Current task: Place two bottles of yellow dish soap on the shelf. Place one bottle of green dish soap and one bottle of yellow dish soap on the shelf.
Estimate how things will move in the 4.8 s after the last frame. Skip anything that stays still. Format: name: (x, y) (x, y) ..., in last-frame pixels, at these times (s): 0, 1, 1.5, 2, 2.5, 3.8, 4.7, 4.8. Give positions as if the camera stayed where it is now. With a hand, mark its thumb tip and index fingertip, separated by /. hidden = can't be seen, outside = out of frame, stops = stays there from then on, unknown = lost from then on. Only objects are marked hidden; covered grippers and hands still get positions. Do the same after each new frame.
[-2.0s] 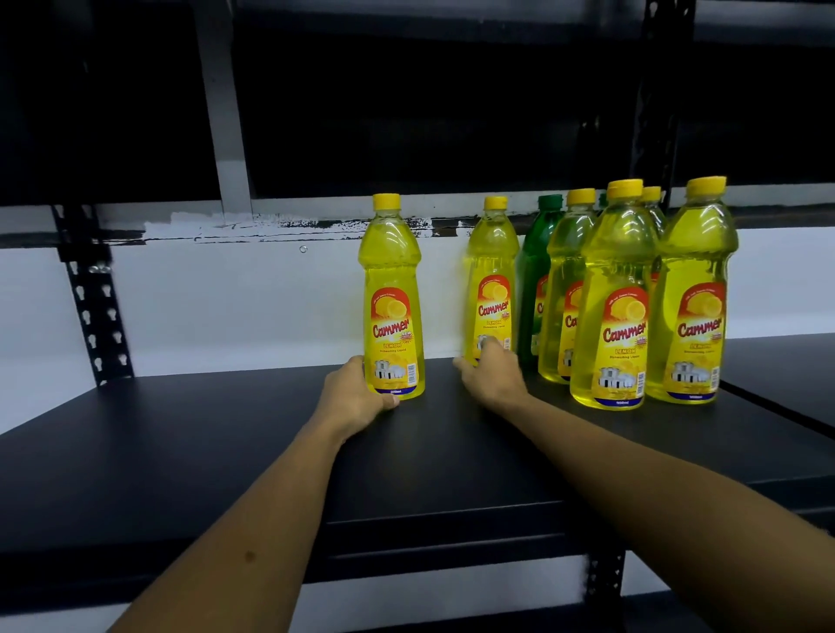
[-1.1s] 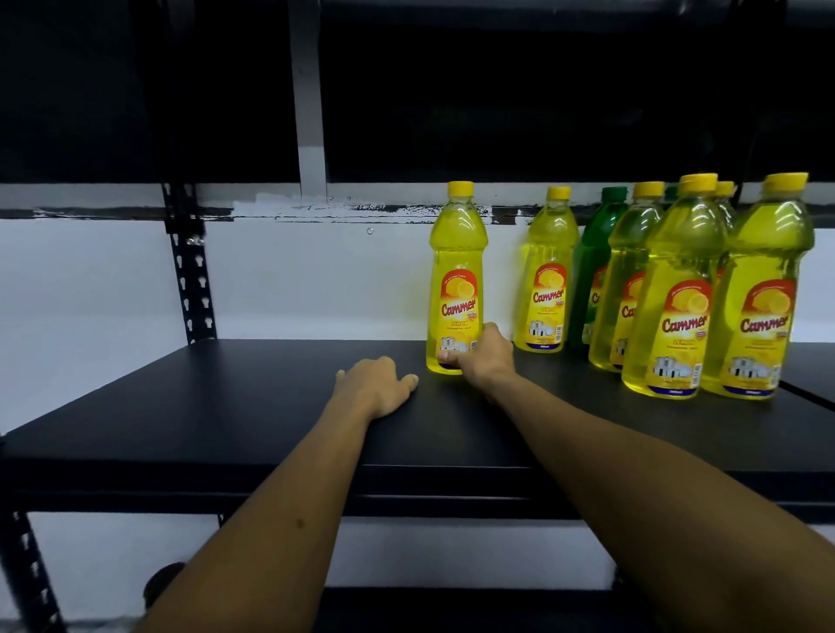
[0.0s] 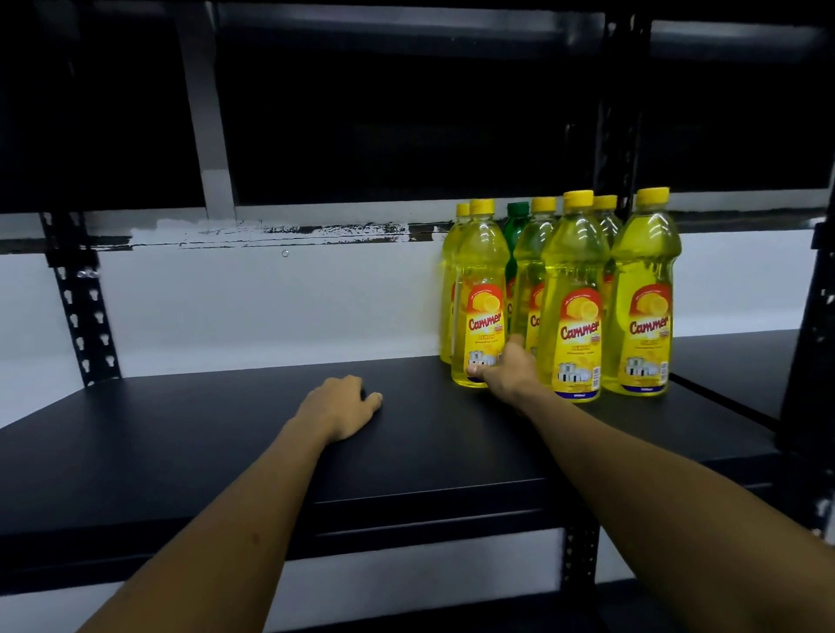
left hand: (377, 394)/(360, 398) (376, 393)/(362, 397) (372, 396)/(359, 403) (375, 422)/(357, 436) (376, 617)/(367, 526) outside outside outside
right hand: (466, 369)/(499, 348) (465, 363)/(495, 363) (467, 364)/(495, 367) (470, 411)/(482, 407) outside/(479, 563) outside outside outside

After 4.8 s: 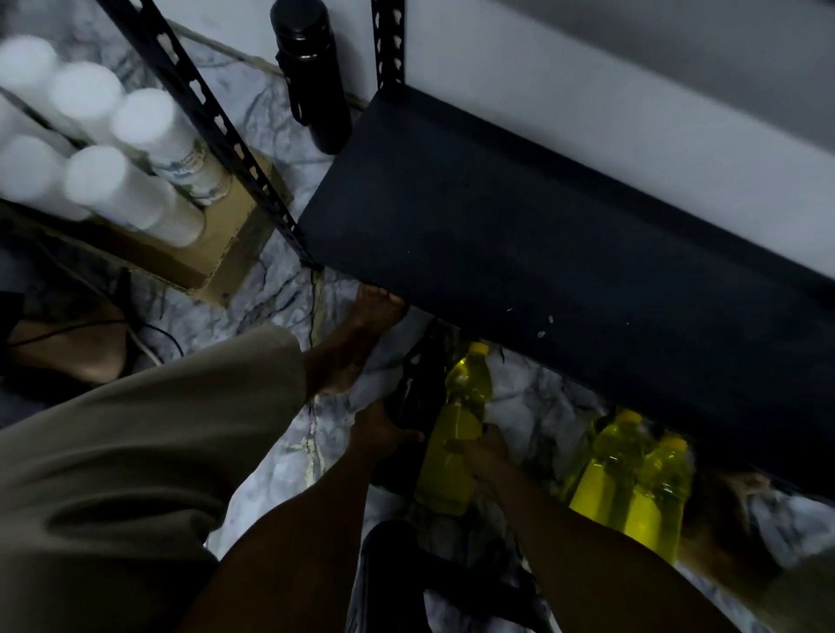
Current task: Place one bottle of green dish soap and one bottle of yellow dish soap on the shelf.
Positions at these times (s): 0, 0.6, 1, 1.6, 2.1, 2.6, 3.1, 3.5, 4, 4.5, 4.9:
green dish soap bottle: (411, 409) (455, 460) (583, 518) outside hidden hidden hidden hidden hidden hidden hidden
yellow dish soap bottle: (457, 429) (531, 496) (682, 585) outside hidden hidden hidden hidden hidden hidden hidden
left hand: (428, 438)/(397, 414) (467, 489)/(431, 448) (558, 539)/(548, 489) outside unknown
right hand: (440, 444)/(458, 430) (501, 496)/(518, 462) (617, 562)/(637, 512) outside unknown

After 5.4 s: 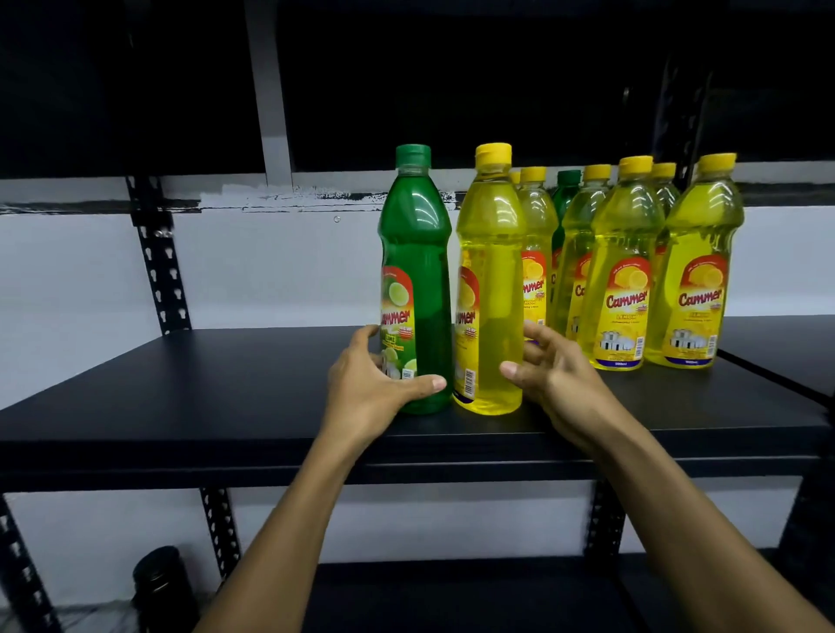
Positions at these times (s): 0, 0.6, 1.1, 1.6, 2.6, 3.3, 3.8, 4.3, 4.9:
green dish soap bottle: (415, 281) (414, 279) (414, 278) (419, 278) (430, 278) (429, 278) (431, 276) (425, 277) (445, 267)
yellow dish soap bottle: (491, 281) (495, 279) (499, 279) (509, 279) (545, 271) stops
left hand: (446, 382)/(390, 327) (425, 385)/(389, 334) (426, 382)/(385, 333) (432, 377)/(390, 332) (436, 375)/(402, 338) (435, 375)/(402, 338) (435, 377)/(399, 342) (371, 384)/(345, 379) (379, 362)/(356, 378)
right hand: (495, 366)/(506, 322) (485, 370)/(521, 319) (494, 351)/(524, 312) (502, 355)/(526, 321) (538, 336)/(557, 334) (540, 335)/(560, 339) (538, 335)/(563, 353) (417, 358)/(452, 336) (432, 333)/(470, 317)

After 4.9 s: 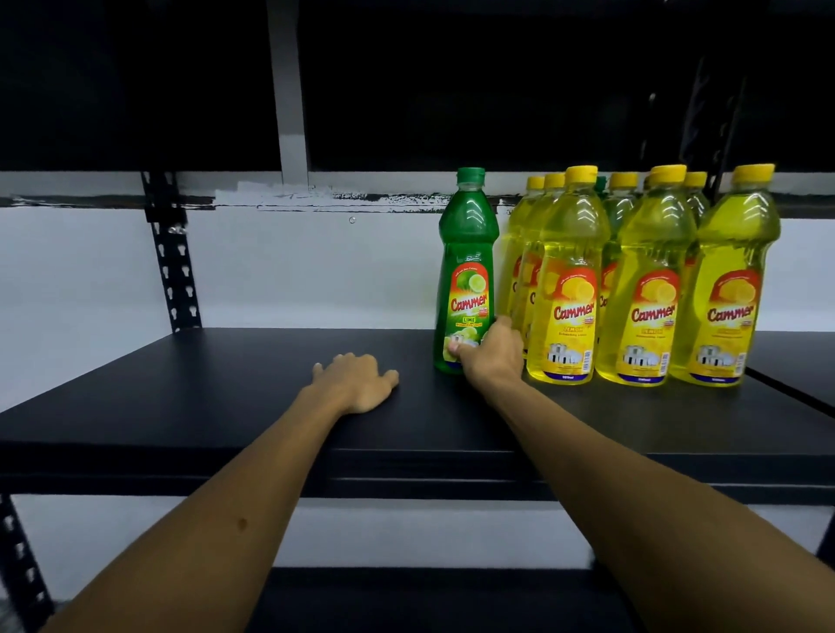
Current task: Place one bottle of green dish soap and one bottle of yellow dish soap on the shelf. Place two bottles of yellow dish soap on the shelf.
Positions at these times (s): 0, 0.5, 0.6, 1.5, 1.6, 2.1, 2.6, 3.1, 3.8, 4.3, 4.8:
green dish soap bottle: (466, 274) (470, 263) stops
left hand: (394, 369)/(369, 385) (403, 358)/(376, 343) (404, 355)/(377, 340) (404, 354)/(375, 340) (404, 354)/(375, 339) (392, 355)/(374, 361) (392, 391)/(374, 394) (432, 541)/(400, 459) outside outside outside
right hand: (449, 341)/(488, 325) (456, 322)/(485, 313) (457, 319)/(484, 311) (456, 312)/(483, 311) (454, 311)/(482, 311) (451, 337)/(477, 325) (458, 389)/(471, 364) (527, 545)/(520, 467) outside outside outside

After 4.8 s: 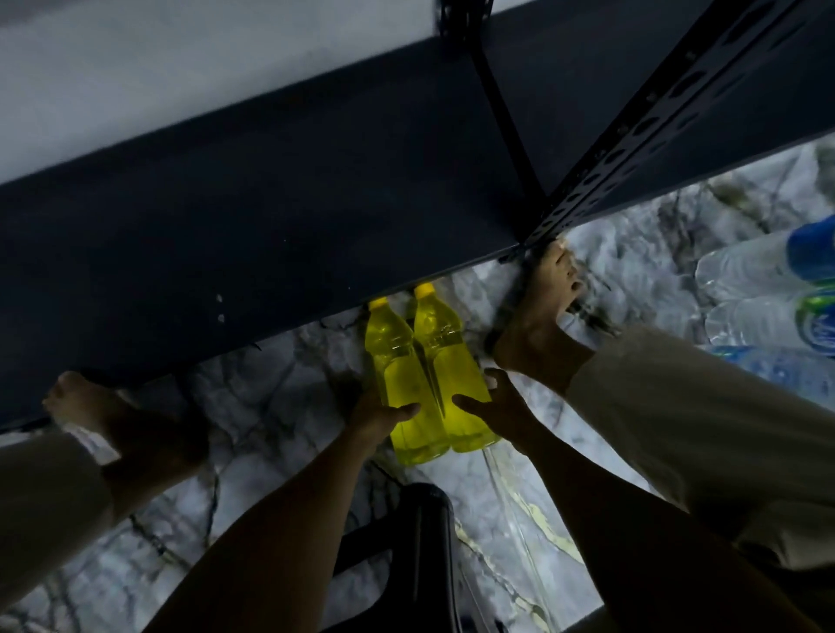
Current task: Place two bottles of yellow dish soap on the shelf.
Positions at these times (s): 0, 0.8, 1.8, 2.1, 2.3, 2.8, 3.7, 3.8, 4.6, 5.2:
yellow dish soap bottle: (403, 382) (376, 394) (150, 563) outside hidden hidden hidden hidden hidden hidden
yellow dish soap bottle: (451, 369) (448, 394) outside hidden hidden hidden hidden hidden hidden hidden
left hand: (425, 406)/(395, 402) (402, 408)/(366, 425) (256, 507)/(245, 464) (108, 597)/(78, 533) outside unknown
right hand: (450, 401)/(476, 375) (433, 412)/(472, 386) (300, 509)/(318, 450) (153, 607)/(164, 524) outside unknown

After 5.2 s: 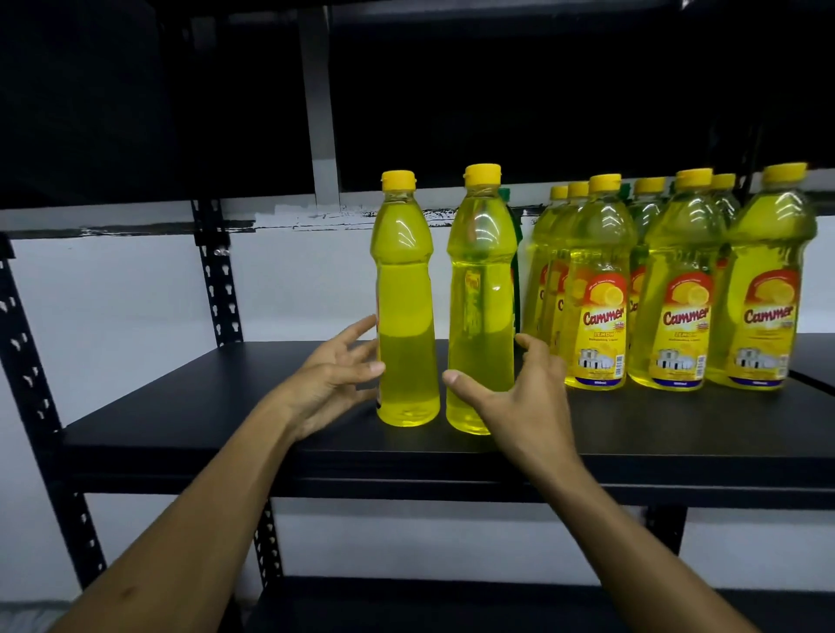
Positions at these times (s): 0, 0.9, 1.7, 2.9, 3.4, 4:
yellow dish soap bottle: (481, 301) (496, 302) (497, 299) (497, 296) (500, 286) (502, 281)
left hand: (398, 369)/(391, 322) (432, 361)/(371, 339) (447, 368)/(371, 343) (419, 375)/(377, 340) (421, 359)/(386, 328) (414, 367)/(384, 327)
right hand: (448, 372)/(516, 329) (507, 387)/(504, 336) (523, 376)/(505, 336) (490, 385)/(525, 328) (491, 354)/(515, 327) (503, 344)/(517, 325)

